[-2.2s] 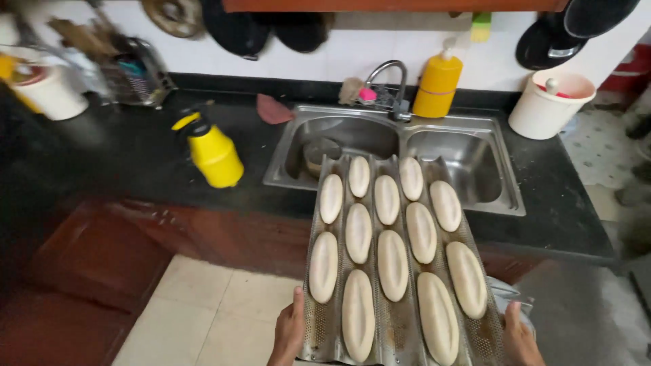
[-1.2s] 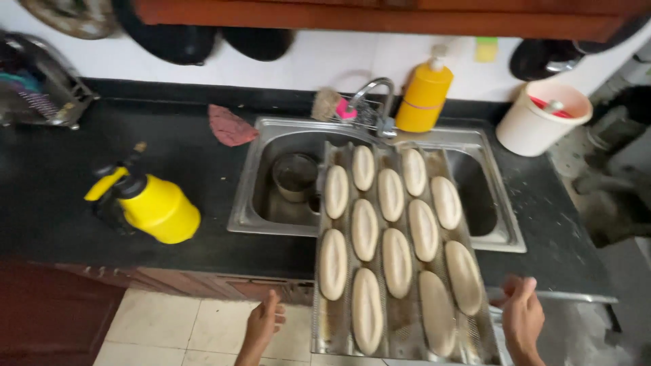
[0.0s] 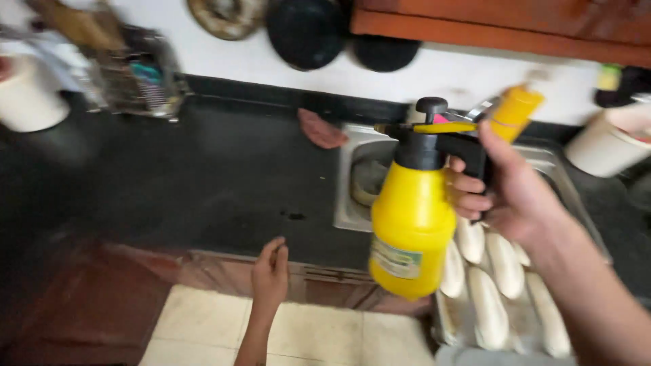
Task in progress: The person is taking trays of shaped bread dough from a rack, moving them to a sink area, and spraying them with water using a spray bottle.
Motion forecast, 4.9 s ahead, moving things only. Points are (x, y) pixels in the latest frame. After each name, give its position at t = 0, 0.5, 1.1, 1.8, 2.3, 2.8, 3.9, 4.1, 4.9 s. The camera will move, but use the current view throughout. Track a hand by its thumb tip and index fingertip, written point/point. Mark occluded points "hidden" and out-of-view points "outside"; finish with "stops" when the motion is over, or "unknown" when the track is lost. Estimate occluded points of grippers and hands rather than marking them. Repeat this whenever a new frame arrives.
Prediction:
yellow pump spray bottle: (415, 208) (645, 264) (559, 257) (563, 351) outside outside (344, 210) (307, 189) (294, 182)
left hand: (284, 250)/(286, 239) (370, 255)/(367, 246) (380, 296)/(378, 293) (377, 324)/(378, 321) (375, 347)/(376, 345) (375, 357)/(378, 357) (257, 354)/(262, 348) outside/(250, 363) (334, 310)/(335, 308)
right hand: (483, 123)/(463, 168) outside (609, 188)/(588, 211) (643, 293)/(617, 313) outside outside (350, 155)/(348, 181) (305, 166)/(304, 181) (446, 203)/(439, 204)

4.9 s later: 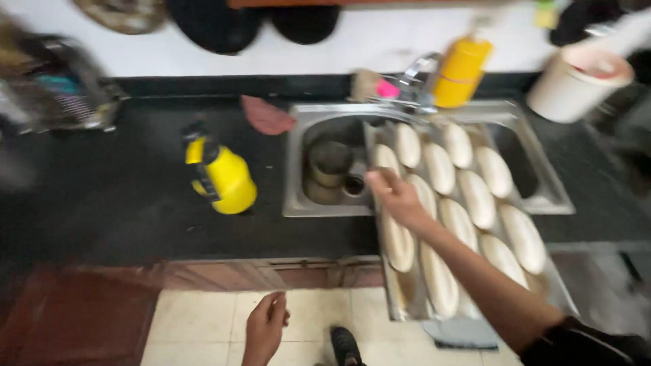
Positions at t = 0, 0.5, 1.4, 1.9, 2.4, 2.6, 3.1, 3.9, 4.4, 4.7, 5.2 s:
perforated metal tray of dough loaves: (458, 216) (454, 221) (496, 252) outside hidden hidden hidden hidden hidden hidden hidden
left hand: (282, 300)/(286, 297) (366, 271)/(363, 277) (365, 271)/(369, 304) (512, 330)/(478, 344) outside outside unknown
right hand: (371, 177)/(369, 179) (578, 271)/(558, 293) (608, 317)/(568, 328) outside unknown

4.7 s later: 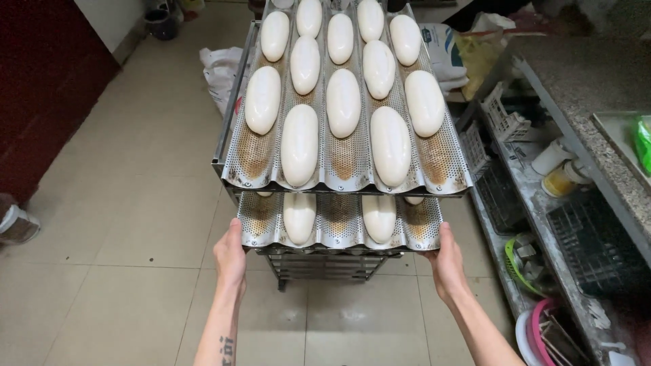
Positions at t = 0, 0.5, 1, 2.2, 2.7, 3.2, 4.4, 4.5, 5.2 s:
perforated metal tray of dough loaves: (336, 251) (336, 251) (340, 230) outside outside hidden hidden hidden hidden
left hand: (237, 219)/(243, 224) (241, 201)/(246, 210) (262, 222)/(250, 222) outside unknown
right hand: (443, 216)/(426, 226) (439, 202)/(430, 212) (435, 220)/(420, 220) outside outside unknown

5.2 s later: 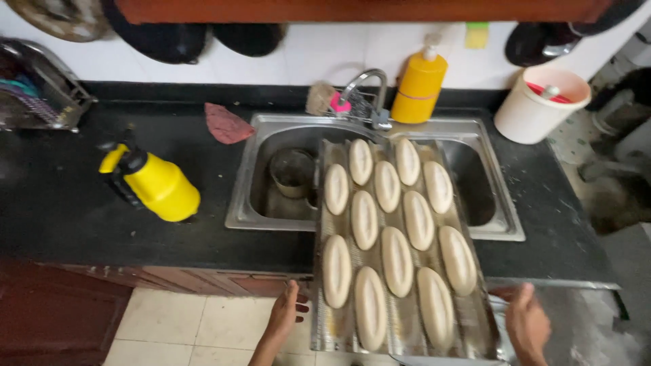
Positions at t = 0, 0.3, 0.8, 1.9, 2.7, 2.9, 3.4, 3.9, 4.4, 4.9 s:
yellow pump spray bottle: (158, 185) (158, 185) (151, 184) (471, 236) (512, 306) (487, 322) outside outside outside (149, 244)
left hand: (289, 279)/(301, 288) (199, 294)/(218, 298) (125, 313)/(140, 312) (228, 269)/(239, 276) (265, 305)/(272, 306) (257, 317)/(267, 319) (247, 352)/(256, 355) (257, 364)/outside (259, 361)/(266, 364) outside
right hand: (524, 282)/(497, 297) (364, 202)/(364, 196) (116, 178)/(122, 193) (484, 133)/(470, 181) (539, 213)/(518, 242) (516, 237)/(496, 261) outside outside (458, 353)/(429, 363) (151, 203)/(153, 232)

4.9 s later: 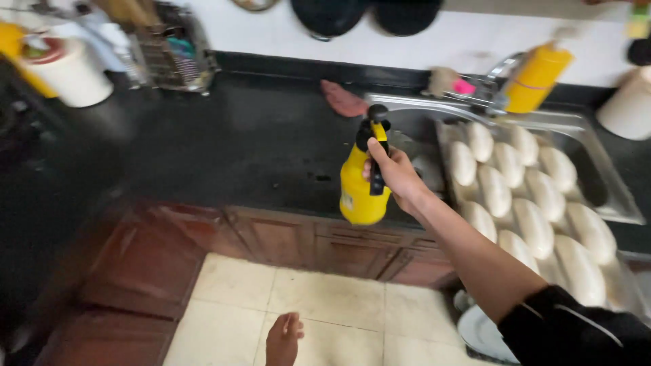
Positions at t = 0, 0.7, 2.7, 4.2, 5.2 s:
yellow pump spray bottle: (366, 175) (323, 156) hidden hidden hidden
perforated metal tray of dough loaves: (529, 213) (529, 213) outside hidden hidden
left hand: (296, 315)/(300, 318) (302, 317)/(308, 323) (544, 332)/(564, 323) unknown
right hand: (371, 140)/(365, 166) (340, 162)/(349, 151) outside unknown

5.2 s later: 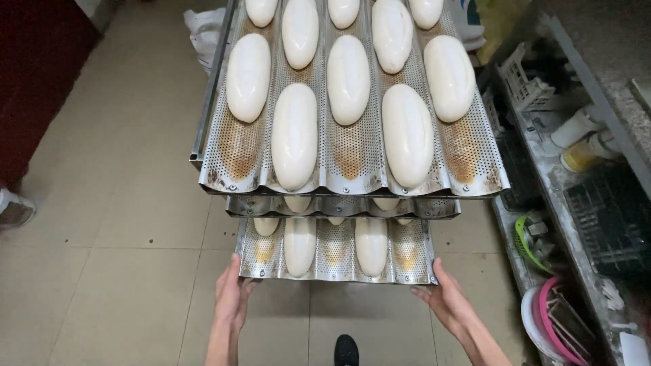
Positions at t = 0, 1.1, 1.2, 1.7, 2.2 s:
perforated metal tray of dough loaves: (336, 242) (338, 226) stops
perforated metal tray of dough loaves: hidden (334, 244) (338, 245) (335, 258) (328, 335)
left hand: (235, 255)/(250, 249) (228, 242)/(241, 242) (251, 241)/(247, 240) (234, 269)/(230, 275) outside
right hand: (436, 260)/(419, 259) (445, 236)/(431, 236) (431, 238)/(426, 233) (433, 267)/(420, 275) outside

